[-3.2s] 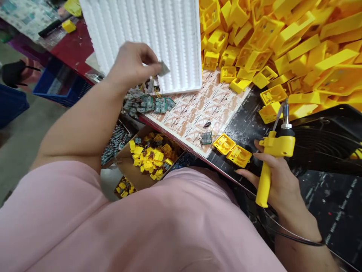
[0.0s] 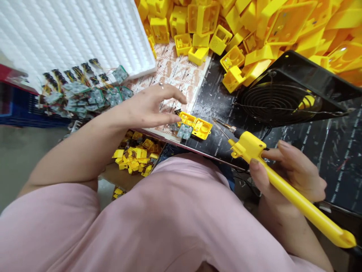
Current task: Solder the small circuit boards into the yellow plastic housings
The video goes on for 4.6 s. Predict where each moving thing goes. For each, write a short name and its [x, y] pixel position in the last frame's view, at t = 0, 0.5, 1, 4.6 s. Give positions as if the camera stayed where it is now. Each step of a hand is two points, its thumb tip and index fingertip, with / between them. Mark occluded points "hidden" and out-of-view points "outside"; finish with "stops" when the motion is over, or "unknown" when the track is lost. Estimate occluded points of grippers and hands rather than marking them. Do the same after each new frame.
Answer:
left hand: [184, 119]/[190, 109] [192, 121]/[192, 123] [191, 122]/[189, 126] [165, 125]/[179, 110]
right hand: [247, 157]/[274, 145] [252, 160]/[283, 152] [244, 166]/[249, 155] unknown

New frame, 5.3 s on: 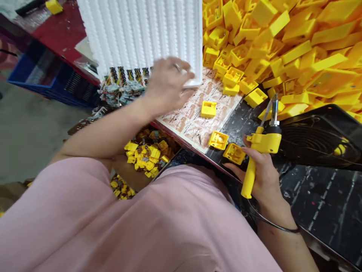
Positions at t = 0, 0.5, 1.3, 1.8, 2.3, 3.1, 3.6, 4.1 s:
yellow soldering gun: [258, 148] [239, 135] [246, 135] [262, 140] [237, 125] [261, 155] [273, 170] [287, 188]
yellow plastic housing: [234, 153] hidden hidden [245, 152] [246, 152] [248, 151] [250, 155] [250, 155]
yellow plastic housing: [218, 141] [220, 140] [226, 141] [231, 142] [226, 141] [234, 148] stops
yellow plastic housing: [209, 110] [209, 110] [205, 128] [219, 139] stops
small green circuit board: hidden hidden hidden hidden [175, 36] hidden hidden [204, 132]
left hand: [194, 99]/[194, 85] [176, 59]/[168, 62] [213, 132]/[216, 113] [200, 102]/[195, 89] [184, 43]/[180, 35] [207, 122]/[197, 120] [204, 123]/[204, 123] [207, 136]/[206, 137]
right hand: [226, 162]/[241, 145] [219, 147]/[222, 136] [221, 148]/[231, 133] [229, 154]/[244, 138] [213, 145]/[220, 128] [239, 154]/[242, 156] unknown

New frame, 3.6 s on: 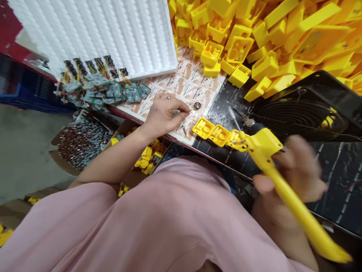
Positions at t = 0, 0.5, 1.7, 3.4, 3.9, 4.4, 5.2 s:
yellow soldering gun: [258, 155] [272, 172] [253, 175] [240, 161] [252, 155] [266, 149] [232, 120]
yellow plastic housing: [219, 135] [219, 135] [219, 135] [219, 135] [219, 135] [219, 135] [212, 131]
small green circuit board: hidden [187, 123] hidden hidden hidden [183, 131] [183, 131]
small green circuit board: hidden hidden hidden hidden hidden [149, 91] [183, 58]
left hand: [186, 113]/[187, 113] [191, 127]/[192, 127] [193, 127]/[190, 127] [196, 120]/[196, 120] [197, 120]/[199, 122] [153, 95]/[150, 88] [180, 62]/[199, 46]

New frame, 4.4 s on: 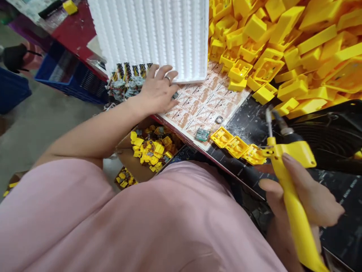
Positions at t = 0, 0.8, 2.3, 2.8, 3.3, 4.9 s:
yellow soldering gun: [286, 166] [251, 133] hidden [278, 191] [269, 188] [281, 191]
yellow plastic housing: [237, 147] [229, 140] stops
small green circuit board: [175, 95] [216, 73] hidden hidden hidden hidden
left hand: [178, 100]/[176, 93] [213, 75]/[233, 64] [221, 134]/[215, 138] [220, 133]/[215, 136] [223, 133]/[213, 133] [222, 133]/[212, 133]
right hand: [256, 168]/[282, 154] [220, 147]/[233, 133] unknown

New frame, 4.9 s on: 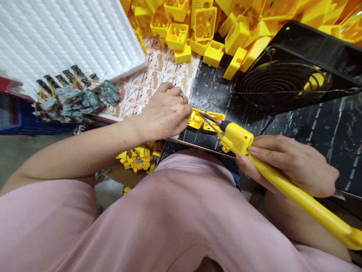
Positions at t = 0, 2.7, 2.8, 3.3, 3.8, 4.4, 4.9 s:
yellow soldering gun: [249, 153] hidden [238, 110] [233, 114] [282, 159] [243, 156] [250, 154]
yellow plastic housing: [213, 122] [213, 122] [214, 123] [204, 122] stops
small green circuit board: hidden [112, 91] [60, 37] [145, 85] hidden hidden hidden
left hand: [187, 114]/[180, 118] [102, 66]/[96, 69] [37, 7]/[56, 27] [162, 59]/[154, 58] [194, 111]/[194, 113] [196, 112]/[192, 113] [200, 114]/[195, 116]

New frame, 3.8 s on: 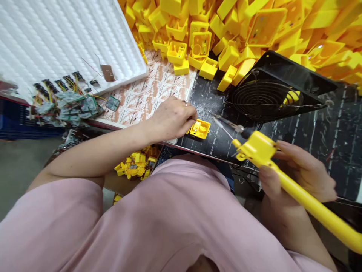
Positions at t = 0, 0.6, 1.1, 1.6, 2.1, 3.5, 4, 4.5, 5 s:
yellow soldering gun: [269, 162] [236, 160] [242, 158] [247, 154] [258, 158] [259, 157] [267, 154] [264, 151] [288, 150]
yellow plastic housing: [169, 118] [169, 118] [169, 118] [169, 118] hidden hidden [169, 111] hidden hidden
left hand: [191, 118]/[191, 120] [193, 119]/[189, 120] [196, 121]/[191, 123] [177, 113]/[182, 111] [191, 121]/[190, 127] [192, 127]/[188, 128] [187, 139]/[195, 115] [122, 143]/[130, 133] [208, 86]/[203, 74]
right hand: [250, 164]/[276, 145] [222, 161]/[234, 163] [230, 159]/[238, 163] [234, 153]/[256, 138] [244, 160]/[265, 145] [244, 160]/[257, 150] [250, 153]/[273, 145] [251, 149]/[282, 142] [267, 149]/[311, 140]

